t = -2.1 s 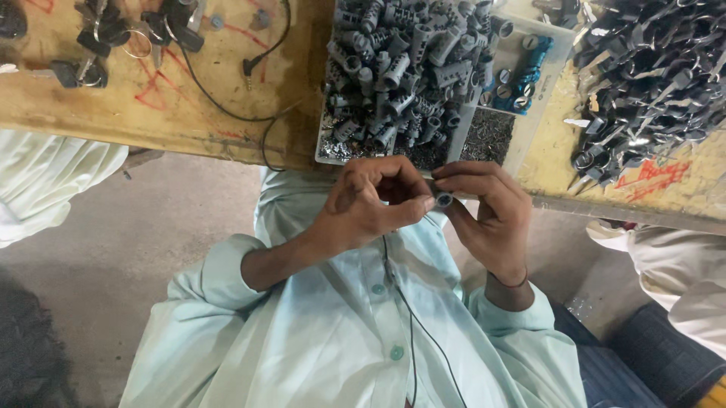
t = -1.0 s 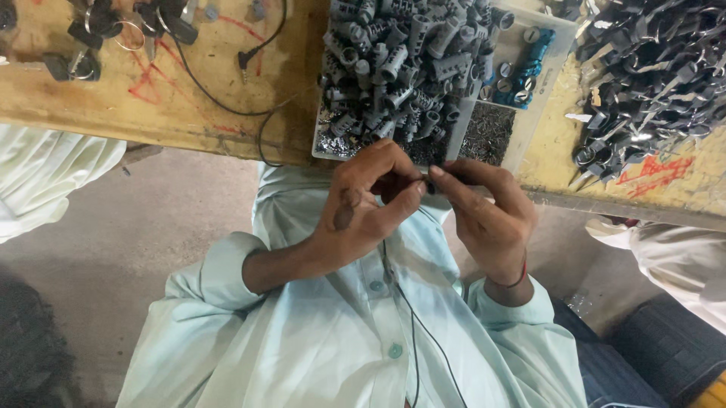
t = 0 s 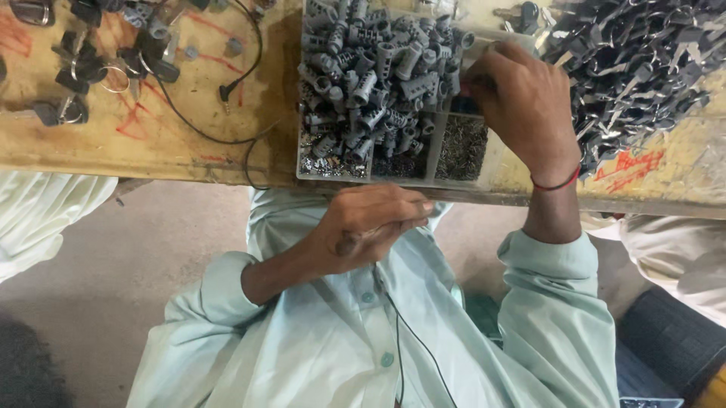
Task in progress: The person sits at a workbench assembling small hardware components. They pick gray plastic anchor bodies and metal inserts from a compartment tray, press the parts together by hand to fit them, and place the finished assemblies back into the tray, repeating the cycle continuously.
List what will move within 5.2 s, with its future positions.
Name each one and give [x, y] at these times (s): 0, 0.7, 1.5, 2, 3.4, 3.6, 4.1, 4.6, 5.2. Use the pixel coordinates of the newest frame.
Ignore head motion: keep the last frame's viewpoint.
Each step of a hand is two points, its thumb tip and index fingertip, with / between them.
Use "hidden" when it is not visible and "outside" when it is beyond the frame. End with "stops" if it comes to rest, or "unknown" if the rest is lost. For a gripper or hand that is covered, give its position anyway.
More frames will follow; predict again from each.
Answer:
gray plastic lock cylinder: hidden hidden hidden hidden hidden [527, 178] [537, 130] stops
blue metal lock cap: hidden hidden [430, 188] [438, 215] [438, 237] [539, 177] [544, 122] stops
black-headed keys on a ring: hidden hidden hidden hidden hidden [547, 188] [534, 137] stops
left hand: [416, 223]/[423, 210] [412, 212]/[422, 203] [412, 207]/[408, 200] [428, 223]/[439, 197] [429, 238]/[441, 218] [422, 224]/[429, 185] [299, 200]/[319, 173] [295, 185]/[310, 166] [328, 177]/[323, 178]
right hand: [468, 88]/[474, 88] [496, 95]/[497, 70] [438, 194]/[438, 175] [466, 203]/[460, 183] [441, 242]/[445, 191] [514, 188]/[538, 140] [423, 172]/[428, 164] [420, 173]/[421, 162] [411, 174]/[413, 161]

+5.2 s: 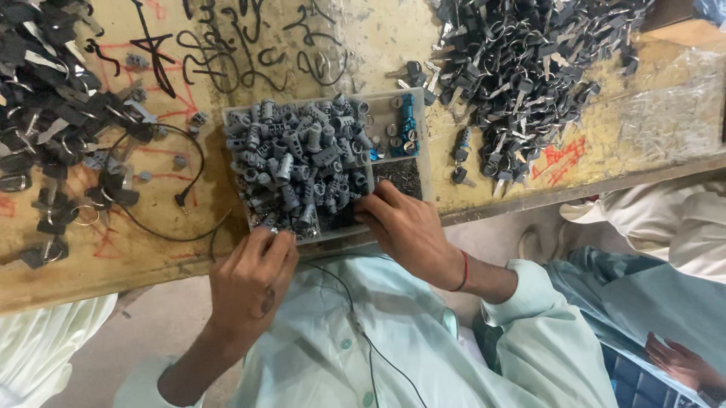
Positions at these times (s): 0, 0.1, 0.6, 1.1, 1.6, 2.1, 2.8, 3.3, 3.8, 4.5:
left hand: [290, 244]/[284, 246] [288, 245]/[283, 247] [281, 243]/[279, 231] [276, 244]/[280, 227] [321, 230]/[319, 220] [336, 225]/[332, 215] [347, 243]/[349, 219] [360, 254]/[361, 248] [358, 241]/[360, 234] [364, 236]/[372, 229]
right hand: [363, 220]/[361, 209] [366, 221]/[360, 210] [363, 218]/[358, 206] [363, 219]/[363, 207] [379, 222]/[372, 222] [375, 225]/[373, 223] [367, 233]/[372, 219] [390, 219]/[394, 207] [412, 190]/[407, 183] [381, 236]/[387, 232]

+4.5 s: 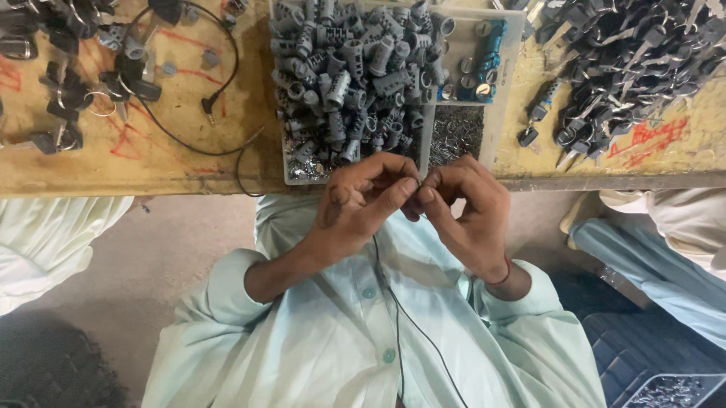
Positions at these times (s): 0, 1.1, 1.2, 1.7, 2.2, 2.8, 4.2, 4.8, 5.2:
gray plastic lock cylinder: [538, 111] [538, 111] [538, 111] [538, 111] [538, 111] [538, 111] [538, 111] [471, 150] [438, 145]
gray plastic lock cylinder: hidden hidden hidden [434, 188] [422, 198] [417, 202] hidden [413, 207] [409, 197]
blue metal lock cap: [543, 103] [543, 103] [543, 103] [543, 103] [543, 103] [543, 103] [543, 103] [486, 150] [441, 154]
black-headed keys on a ring: [534, 119] [534, 119] [534, 119] [534, 119] [534, 119] [534, 119] [534, 119] [506, 172] [450, 179]
left hand: [409, 185]/[417, 178] [400, 225]/[403, 219] [404, 226]/[406, 221] [398, 212]/[406, 211] [410, 205]/[404, 199] [410, 212]/[409, 190] [420, 215]/[425, 191] [424, 215]/[423, 190] [415, 206]/[412, 179]
right hand: [425, 188]/[432, 185] [414, 212]/[424, 188] [415, 174]/[424, 154] [427, 203]/[425, 178] [434, 189]/[423, 180] [412, 207]/[419, 182] [442, 201]/[437, 163] [492, 191]/[521, 178] [418, 224]/[445, 192]

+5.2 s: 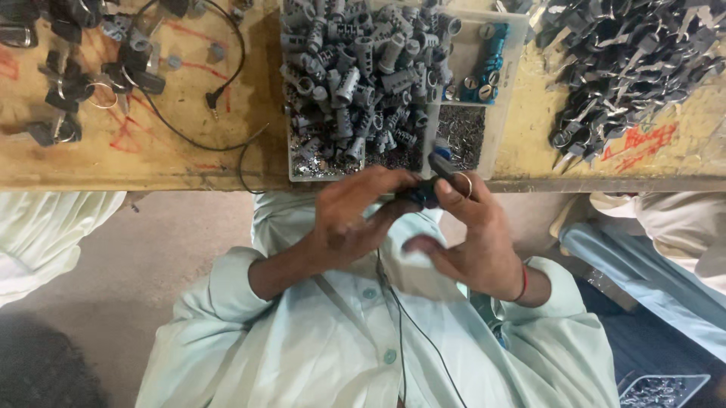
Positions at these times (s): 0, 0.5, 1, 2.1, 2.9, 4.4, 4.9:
left hand: [417, 205]/[415, 178] [351, 207]/[350, 191] [288, 192]/[308, 169] [325, 164]/[327, 153] [397, 205]/[404, 191] [404, 200]/[411, 193] [399, 220]/[401, 211]
right hand: [418, 223]/[446, 192] [485, 123]/[502, 107] [426, 164]/[421, 150] [428, 161]/[428, 160] [423, 202]/[409, 203] [422, 207]/[430, 199] [413, 223]/[415, 210]

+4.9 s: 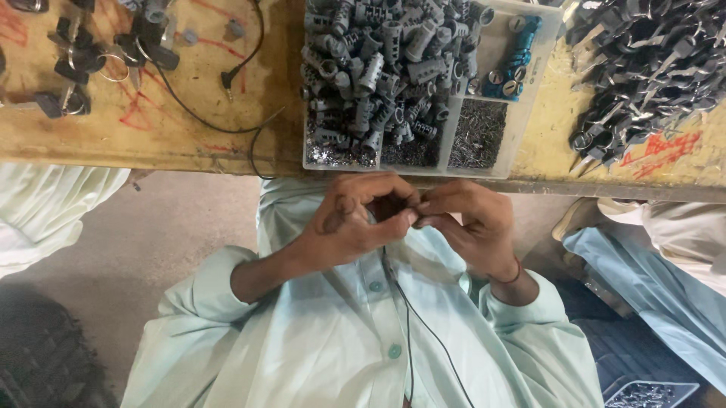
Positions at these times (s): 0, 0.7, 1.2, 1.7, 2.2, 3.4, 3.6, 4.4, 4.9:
gray plastic lock cylinder: hidden hidden [433, 187] [420, 192] [420, 202] [430, 190] hidden hidden hidden
blue metal lock cap: hidden hidden hidden hidden hidden [442, 194] [433, 197] [430, 205] [422, 193]
black-headed keys on a ring: hidden hidden hidden hidden hidden hidden hidden outside [664, 52]
left hand: [411, 215]/[413, 206] [425, 267]/[426, 258] [409, 199]/[406, 196] [409, 203]/[402, 201] [418, 207]/[416, 182] [420, 209]/[430, 197] [415, 211]/[421, 202] [428, 214]/[442, 195] [422, 202]/[435, 182]
right hand: [424, 218]/[428, 206] [402, 167]/[376, 144] [443, 188]/[428, 170] [437, 193]/[419, 180] [417, 198]/[426, 170] [460, 200]/[454, 181] [447, 201]/[445, 182] outside [660, 53]/[668, 44]

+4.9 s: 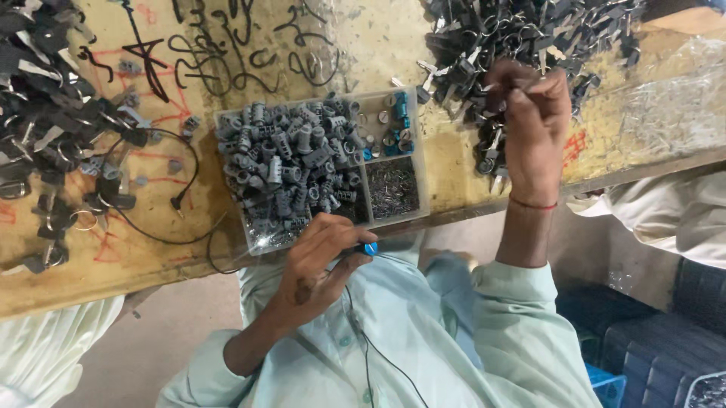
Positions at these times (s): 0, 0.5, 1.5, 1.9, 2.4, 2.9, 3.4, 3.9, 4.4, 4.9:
blue metal lock cap: [370, 248] [397, 216] [449, 154] stops
black-headed keys on a ring: [507, 91] [488, 117] [457, 160] stops
left hand: [367, 257]/[367, 237] [364, 266]/[367, 243] [279, 248]/[276, 240] [297, 251]/[287, 245] [324, 233]/[330, 220] [361, 230]/[362, 212] [359, 229]/[356, 215] [357, 238]/[354, 229] [361, 246]/[362, 238] [365, 244]/[365, 235]
right hand: [502, 93]/[503, 86] [389, 261]/[363, 217] [370, 217]/[361, 205] [375, 218]/[366, 205] [375, 209]/[376, 209] [379, 211]/[368, 220] [374, 218]/[375, 225] [371, 218]/[368, 203] [406, 196]/[405, 189] [413, 194]/[415, 188]

